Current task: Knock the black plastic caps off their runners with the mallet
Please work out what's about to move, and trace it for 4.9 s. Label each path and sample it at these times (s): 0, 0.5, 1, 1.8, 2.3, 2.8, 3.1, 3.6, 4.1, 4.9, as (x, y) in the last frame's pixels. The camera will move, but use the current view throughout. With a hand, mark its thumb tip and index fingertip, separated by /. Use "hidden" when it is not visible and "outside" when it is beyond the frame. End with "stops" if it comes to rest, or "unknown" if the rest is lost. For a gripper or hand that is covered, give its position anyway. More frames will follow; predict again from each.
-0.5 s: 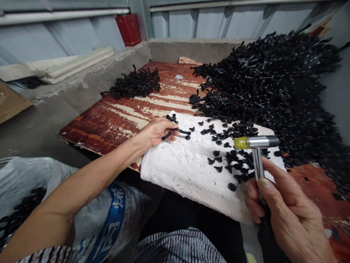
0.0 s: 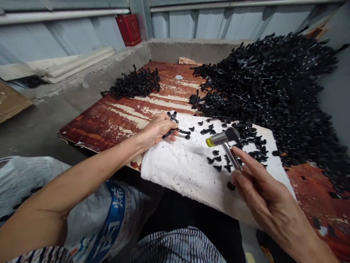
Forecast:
mallet with yellow and black head: (226, 153) (203, 136) (214, 134) (203, 139) (206, 134) (209, 137) (229, 153) (257, 173) stops
black plastic branched runner: (174, 129) (173, 129) (174, 131) (179, 133) (173, 137) (175, 129) (174, 129) (176, 131) (178, 134) (177, 136)
left hand: (178, 125)/(172, 121) (178, 126)/(172, 121) (178, 127)/(174, 123) (180, 133)/(178, 136) (181, 135)/(173, 140) (175, 125)/(166, 131) (178, 126)/(172, 130) (186, 127)/(184, 125) (187, 131)/(186, 129) (187, 132)/(188, 132)

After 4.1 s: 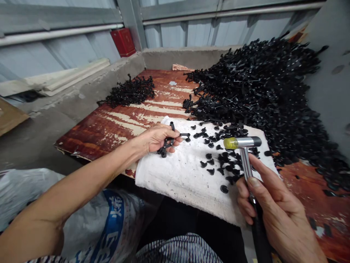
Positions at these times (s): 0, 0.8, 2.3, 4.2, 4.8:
mallet with yellow and black head: (249, 178) (249, 177) (209, 135) hidden (302, 193)
black plastic branched runner: hidden hidden hidden (182, 111) (233, 154)
left hand: (180, 136)/(178, 134) (180, 136)/(180, 137) (178, 137)/(179, 138) (191, 107)/(184, 104) (228, 157)/(237, 161)
right hand: (248, 177)/(247, 154) (247, 176)/(246, 154) (219, 148)/(205, 124) unknown

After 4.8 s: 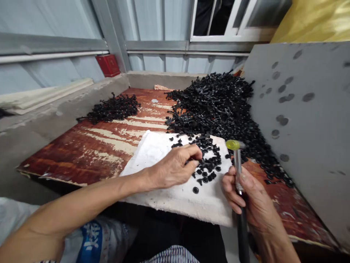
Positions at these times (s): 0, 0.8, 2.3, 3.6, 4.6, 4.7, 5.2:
mallet with yellow and black head: (239, 183) (248, 186) (242, 185) stops
black plastic branched runner: (196, 159) (227, 182) (173, 183) (181, 174) (178, 164) (175, 163) (173, 161)
left hand: (193, 162)/(199, 165) (236, 184)/(225, 180) (179, 181)/(172, 173) (185, 172)/(182, 164) (186, 160)/(181, 158) (182, 158)/(177, 157) (178, 156)/(175, 157)
right hand: (238, 172)/(230, 174) (239, 171)/(239, 173) stops

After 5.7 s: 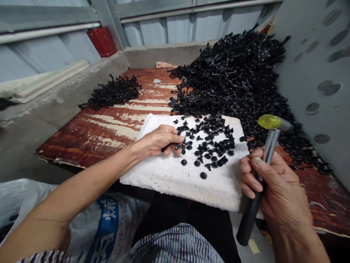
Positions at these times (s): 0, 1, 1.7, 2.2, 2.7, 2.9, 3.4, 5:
mallet with yellow and black head: (262, 170) (213, 154) (217, 147) (205, 147) (226, 155) (236, 158) (241, 162) (243, 162)
black plastic branched runner: (177, 145) (177, 143) (177, 145) (178, 146) (180, 148) (178, 146) (169, 155) (169, 159)
left hand: (182, 140)/(179, 139) (183, 141)/(180, 137) (182, 143)/(180, 138) (184, 144)/(183, 139) (179, 147)/(184, 137) (181, 152)/(184, 145) (178, 152)/(173, 148) (177, 155)/(173, 154)
right hand: (250, 157)/(255, 158) (220, 168)/(207, 142) (226, 163)/(212, 133) (220, 166)/(205, 141) unknown

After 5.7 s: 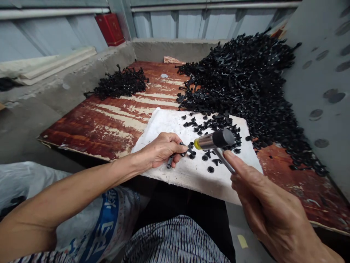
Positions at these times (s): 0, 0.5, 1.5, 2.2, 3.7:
mallet with yellow and black head: (229, 167) (234, 168) (242, 171) stops
black plastic branched runner: (178, 153) (177, 153) (180, 158) (173, 156) (194, 167)
left hand: (187, 149)/(182, 147) (187, 149)/(181, 147) (194, 140)/(186, 144) (183, 144)/(180, 146) (201, 156)/(198, 158)

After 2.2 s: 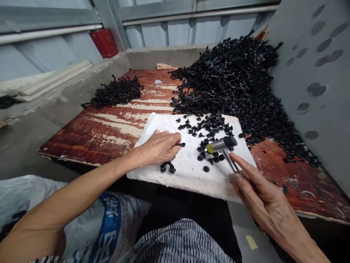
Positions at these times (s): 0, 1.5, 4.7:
mallet with yellow and black head: (234, 169) (236, 169) (227, 168)
black plastic branched runner: (169, 159) (189, 168) (189, 169)
left hand: (178, 147)/(176, 148) (195, 157)/(192, 159) (194, 159)/(185, 165)
right hand: (236, 176)/(227, 154) (237, 174)/(229, 152) (235, 180)/(219, 154)

